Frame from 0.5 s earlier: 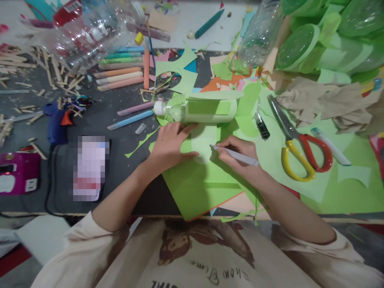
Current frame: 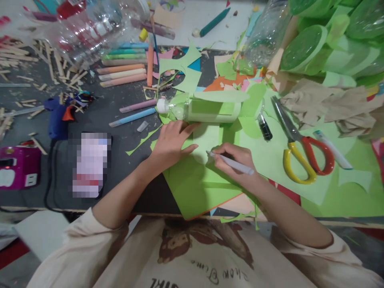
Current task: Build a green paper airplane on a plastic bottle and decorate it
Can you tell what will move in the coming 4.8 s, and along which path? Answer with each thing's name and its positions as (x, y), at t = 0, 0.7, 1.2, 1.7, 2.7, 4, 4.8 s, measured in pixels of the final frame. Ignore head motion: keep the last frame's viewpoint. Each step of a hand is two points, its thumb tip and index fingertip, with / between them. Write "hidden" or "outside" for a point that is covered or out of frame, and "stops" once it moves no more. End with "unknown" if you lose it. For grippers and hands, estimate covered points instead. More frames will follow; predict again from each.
light grey marker pen: (231, 163) (223, 170) (222, 172) (232, 142) (227, 144) (223, 160) (231, 139)
right hand: (214, 156)/(217, 163) (209, 163)/(209, 169) (206, 166)/(205, 172) (215, 140)/(216, 136) (211, 143)/(209, 140) (207, 161)/(204, 162) (216, 138)/(213, 133)

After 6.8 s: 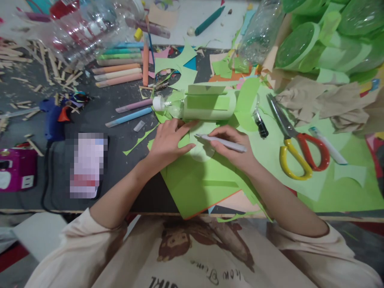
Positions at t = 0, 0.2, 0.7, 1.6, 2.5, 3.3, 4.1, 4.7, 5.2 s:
light grey marker pen: (222, 142) (216, 143) (216, 145) (237, 150) (229, 134) (226, 139) (228, 135) stops
right hand: (208, 142)/(209, 139) (204, 145)/(201, 141) (205, 146)/(201, 144) (224, 157)/(225, 158) (214, 132)/(217, 132) (212, 137)/(213, 139) (214, 133)/(216, 134) (212, 136)/(214, 138) (214, 134)/(217, 136)

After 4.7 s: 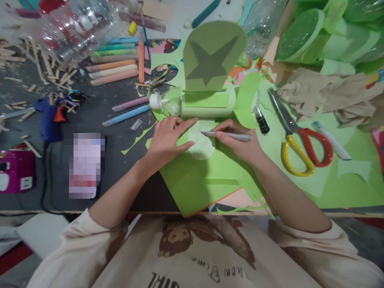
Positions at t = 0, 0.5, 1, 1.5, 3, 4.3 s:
light grey marker pen: (226, 135) (227, 133) (228, 135) (229, 134) (218, 137) (220, 137)
right hand: (211, 134)/(213, 135) (213, 131)/(216, 133) (212, 133)/(216, 135) (219, 132)/(215, 131) (201, 137)/(201, 139) (204, 135)/(204, 139)

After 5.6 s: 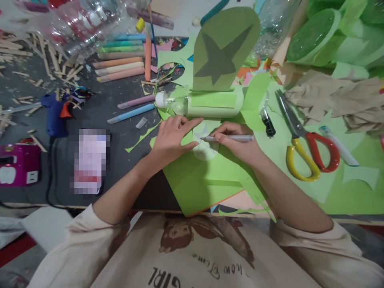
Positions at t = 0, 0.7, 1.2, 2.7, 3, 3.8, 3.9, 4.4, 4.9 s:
light grey marker pen: (227, 138) (228, 137) (228, 136) (233, 129) (241, 128) (231, 151) (231, 151) (228, 150) (227, 148)
right hand: (210, 135)/(213, 140) (210, 133)/(213, 138) (212, 133)/(213, 137) (222, 122)/(219, 126) (241, 117)/(220, 122) (211, 151)/(209, 146) (212, 149)/(209, 146) (209, 149)/(210, 147) (208, 146)/(209, 146)

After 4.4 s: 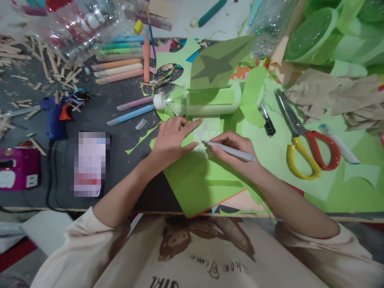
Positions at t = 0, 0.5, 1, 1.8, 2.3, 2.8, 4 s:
light grey marker pen: (229, 150) (228, 148) (227, 151) (227, 157) (235, 146) (229, 148) (233, 148)
right hand: (209, 149)/(210, 147) (208, 146)/(209, 146) (208, 148)/(210, 152) (208, 154)/(210, 162) (215, 142)/(216, 146) (211, 148)/(211, 147) (214, 145)/(214, 146)

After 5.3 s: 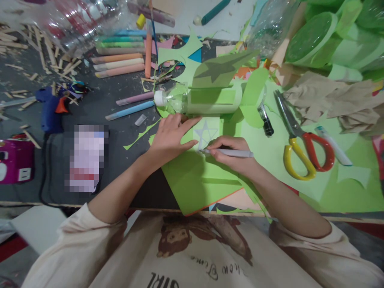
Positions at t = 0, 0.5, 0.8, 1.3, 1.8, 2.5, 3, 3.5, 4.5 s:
right hand: (207, 152)/(209, 157) (210, 143)/(210, 145) (211, 144)/(211, 147) (212, 145)/(212, 148) (211, 147)/(212, 152) (210, 149)/(211, 154) (210, 144)/(213, 150) (211, 147)/(212, 154) (213, 146)/(214, 152)

